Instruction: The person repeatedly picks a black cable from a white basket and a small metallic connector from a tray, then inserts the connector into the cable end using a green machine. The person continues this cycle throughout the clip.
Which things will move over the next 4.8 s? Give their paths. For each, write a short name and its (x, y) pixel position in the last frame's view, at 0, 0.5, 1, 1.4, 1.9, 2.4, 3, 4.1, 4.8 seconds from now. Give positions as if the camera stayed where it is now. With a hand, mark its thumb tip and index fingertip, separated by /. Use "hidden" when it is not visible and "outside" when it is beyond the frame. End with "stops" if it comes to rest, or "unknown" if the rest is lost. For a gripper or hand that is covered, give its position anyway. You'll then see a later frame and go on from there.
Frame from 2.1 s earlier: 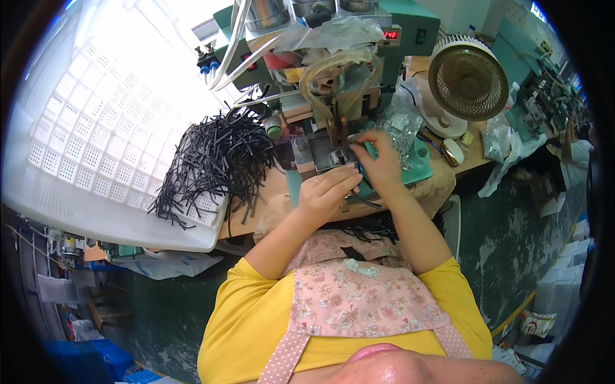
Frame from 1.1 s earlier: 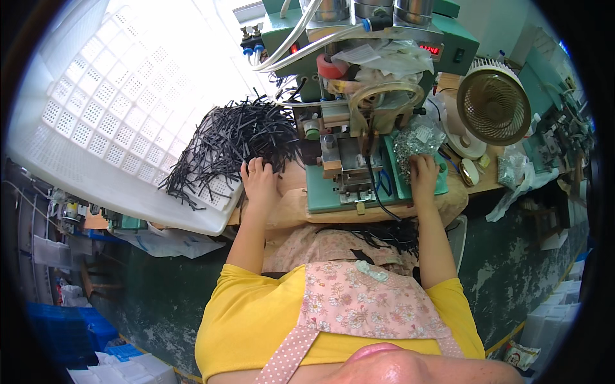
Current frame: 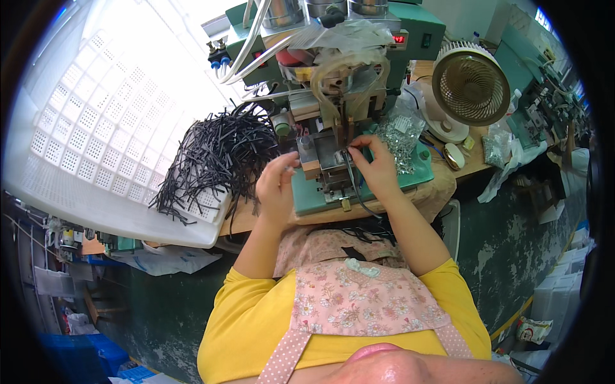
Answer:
black cable: (286, 168) (363, 201) (368, 198) (359, 190) (359, 190) (359, 190) hidden hidden hidden
black cable: hidden hidden hidden hidden (253, 165) (270, 154) (351, 191) (364, 188) (364, 188)
left hand: (290, 165)/(292, 155) (357, 187)/(360, 177) (356, 191)/(362, 179) (262, 173)/(255, 171) (253, 168)/(249, 167) (276, 151)/(278, 139) (342, 179)/(349, 169) (271, 176)/(267, 171) (258, 162)/(256, 160)
right hand: (349, 152)/(354, 144) (407, 140)/(410, 134) (400, 159)/(399, 153) (394, 153)/(394, 149) (394, 153)/(395, 150) (366, 140)/(368, 136) (353, 149)/(361, 143) (393, 155)/(392, 151) (389, 153)/(390, 148)

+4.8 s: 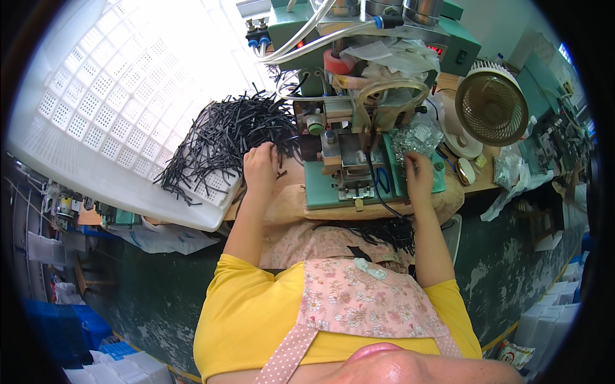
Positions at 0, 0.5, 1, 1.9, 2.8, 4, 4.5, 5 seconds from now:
black cable: hidden hidden hidden hidden (290, 159) (374, 190) stops
left hand: (274, 150)/(272, 148) (333, 171)/(339, 160) (373, 188)/(381, 181) (251, 185)/(246, 185) (304, 157)/(306, 145) (295, 176)/(293, 168) (270, 161)/(268, 157) (270, 160)/(267, 157)
right hand: (406, 159)/(408, 154) (367, 151)/(374, 145) (423, 164)/(425, 158) (408, 162)/(410, 158) (369, 153)/(375, 144) (409, 161)/(409, 154) (410, 161)/(411, 156) (389, 153)/(390, 146)

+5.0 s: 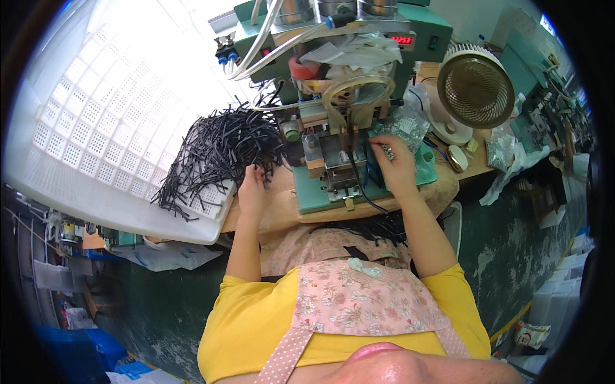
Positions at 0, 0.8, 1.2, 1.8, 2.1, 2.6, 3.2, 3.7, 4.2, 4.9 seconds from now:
black cable: (259, 169) (367, 199) (360, 191) (360, 191) (360, 191) (360, 191) hidden hidden hidden hidden
black cable: hidden hidden hidden hidden (252, 169) (285, 165) (367, 199) (363, 188) stops
left hand: (259, 170)/(257, 167) (359, 185)/(366, 175) (346, 188)/(350, 178) (260, 168)/(256, 166) (251, 171)/(249, 167) (290, 164)/(290, 152) (359, 183)/(365, 172) (292, 163)/(292, 157) (259, 157)/(263, 153) (269, 154)/(263, 137)
right hand: (374, 149)/(374, 142) (408, 159)/(409, 153) (396, 156)/(396, 150) (399, 153)/(399, 149) (398, 153)/(398, 152) (353, 152)/(359, 143) (412, 153)/(413, 147) (401, 154)/(399, 147) (401, 157)/(402, 153) (380, 147)/(385, 141)

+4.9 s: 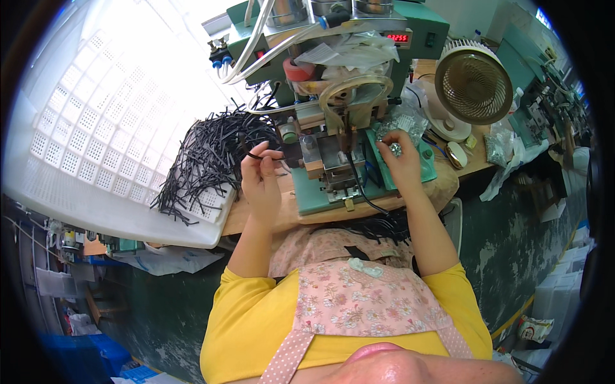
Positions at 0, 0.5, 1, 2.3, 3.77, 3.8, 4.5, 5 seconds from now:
black cable: (261, 157) (290, 140) (365, 201) (365, 190) hidden hidden hidden hidden
black cable: hidden hidden hidden (228, 142) (361, 188) stops
left hand: (267, 157)/(260, 140) (284, 138)/(293, 133) (360, 184)/(365, 175) (230, 145)/(225, 134) (331, 176)/(332, 168) (319, 171)/(319, 162) (252, 143)/(253, 137) (242, 147)/(240, 136)
right hand: (379, 146)/(384, 140) (346, 151)/(355, 143) (414, 150)/(415, 142) (394, 155)/(397, 153) (395, 153)/(394, 148) (396, 153)/(395, 149) (397, 153)/(398, 150) (377, 149)/(376, 142)

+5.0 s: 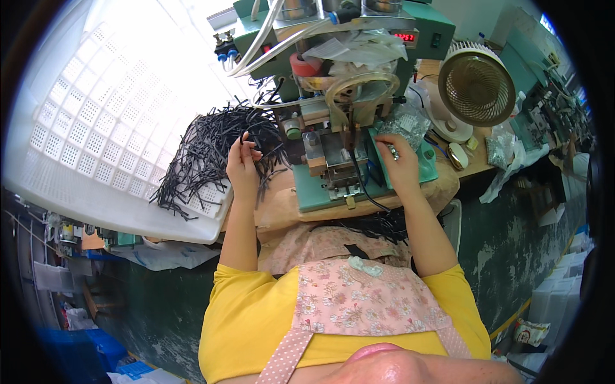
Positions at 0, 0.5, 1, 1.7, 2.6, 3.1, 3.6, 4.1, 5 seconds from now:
black cable: (250, 142) (358, 201) (371, 198) (368, 185) (368, 185) hidden hidden hidden hidden
black cable: hidden hidden hidden hidden (245, 153) (293, 115) (371, 193) (366, 194) (360, 191)
left hand: (244, 143)/(242, 131) (352, 183)/(359, 174) (361, 183)/(368, 173) (281, 151)/(277, 146) (248, 153)/(243, 147) (299, 125)/(300, 119) (357, 161)/(370, 168) (358, 160)/(372, 167) (273, 145)/(272, 144)
right hand: (379, 147)/(379, 141) (355, 147)/(363, 139) (415, 151)/(414, 145) (399, 151)/(399, 145) (398, 154)/(400, 149) (351, 150)/(359, 142) (393, 140)/(401, 136) (383, 156)/(381, 147) (403, 151)/(403, 146)

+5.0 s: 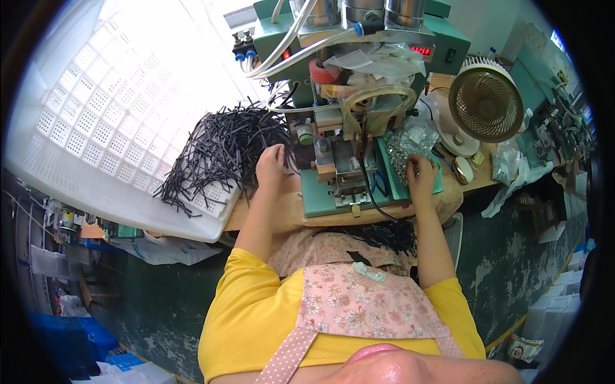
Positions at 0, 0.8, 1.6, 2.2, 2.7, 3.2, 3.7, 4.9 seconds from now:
black cable: hidden hidden (375, 204) (364, 191) (364, 191) hidden hidden hidden
black cable: hidden hidden hidden hidden (266, 160) (290, 163) (304, 158) (368, 191)
left hand: (282, 148)/(281, 147) (320, 174)/(327, 166) (362, 193)/(369, 184) (256, 135)/(253, 132) (268, 157)/(271, 149) (301, 155)/(306, 144) (322, 159)/(327, 150) (261, 127)/(254, 131)
right hand: (410, 162)/(411, 158) (361, 156)/(369, 152) (404, 163)/(404, 157) (404, 162)/(405, 157) (402, 163)/(402, 158) (371, 156)/(370, 149) (359, 156)/(368, 150) (404, 164)/(405, 158)

